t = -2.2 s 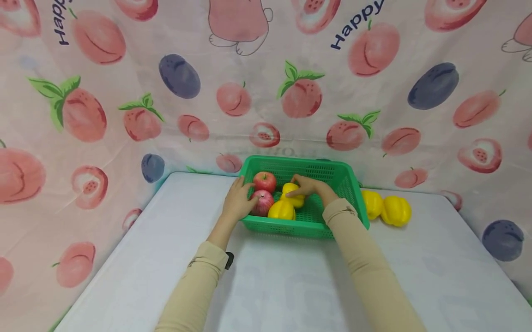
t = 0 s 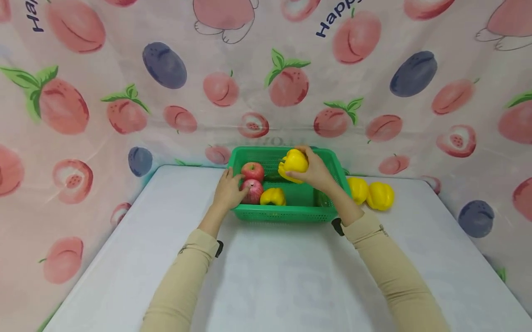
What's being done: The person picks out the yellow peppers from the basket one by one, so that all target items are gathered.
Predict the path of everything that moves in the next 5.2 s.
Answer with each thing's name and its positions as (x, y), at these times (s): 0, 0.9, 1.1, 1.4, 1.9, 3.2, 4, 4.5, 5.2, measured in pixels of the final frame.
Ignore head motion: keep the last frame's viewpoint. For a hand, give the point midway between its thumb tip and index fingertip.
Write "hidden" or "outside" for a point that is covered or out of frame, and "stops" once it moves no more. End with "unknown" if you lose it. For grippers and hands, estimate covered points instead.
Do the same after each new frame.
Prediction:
yellow bell pepper: (294, 166) (318, 185) (329, 185) (343, 187) (363, 187) (365, 206) (356, 212) stops
right hand: (292, 160) (316, 176) (328, 175) (344, 177) (362, 177) (363, 196) (357, 203) stops

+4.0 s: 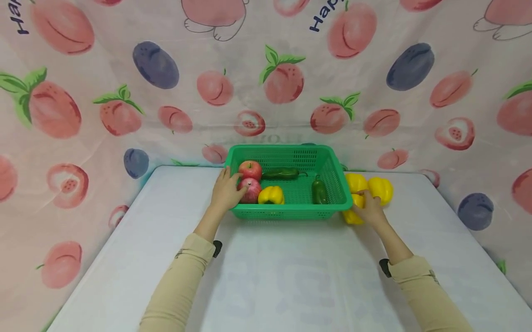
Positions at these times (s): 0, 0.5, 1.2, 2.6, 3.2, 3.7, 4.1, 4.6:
right hand: (356, 200) (356, 199) (354, 198) (319, 177) (291, 190) (284, 194) (280, 194) (281, 198)

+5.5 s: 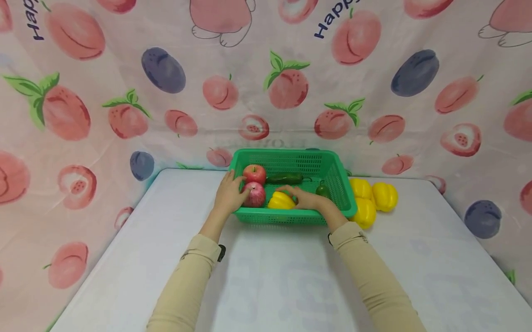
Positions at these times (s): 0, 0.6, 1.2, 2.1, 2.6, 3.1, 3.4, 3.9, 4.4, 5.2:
yellow bell pepper: (282, 202) (284, 201) (286, 194) (297, 190) (309, 191) (320, 190) (323, 190) (330, 191) (340, 191) (362, 194)
right hand: (283, 200) (283, 198) (285, 190) (297, 184) (309, 185) (320, 184) (324, 184) (331, 184) (342, 184) (366, 186)

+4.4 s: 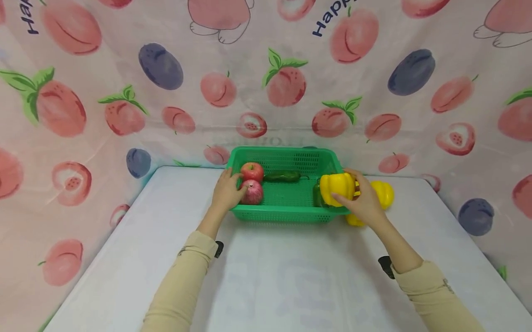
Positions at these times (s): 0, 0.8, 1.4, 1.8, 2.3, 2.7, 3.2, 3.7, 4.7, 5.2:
yellow bell pepper: (337, 189) (359, 192) (375, 193) (381, 198) (386, 207) (389, 210) (388, 214) (386, 216) stops
right hand: (339, 182) (363, 184) (376, 186) (381, 191) (389, 199) (391, 202) (390, 205) (388, 208) stops

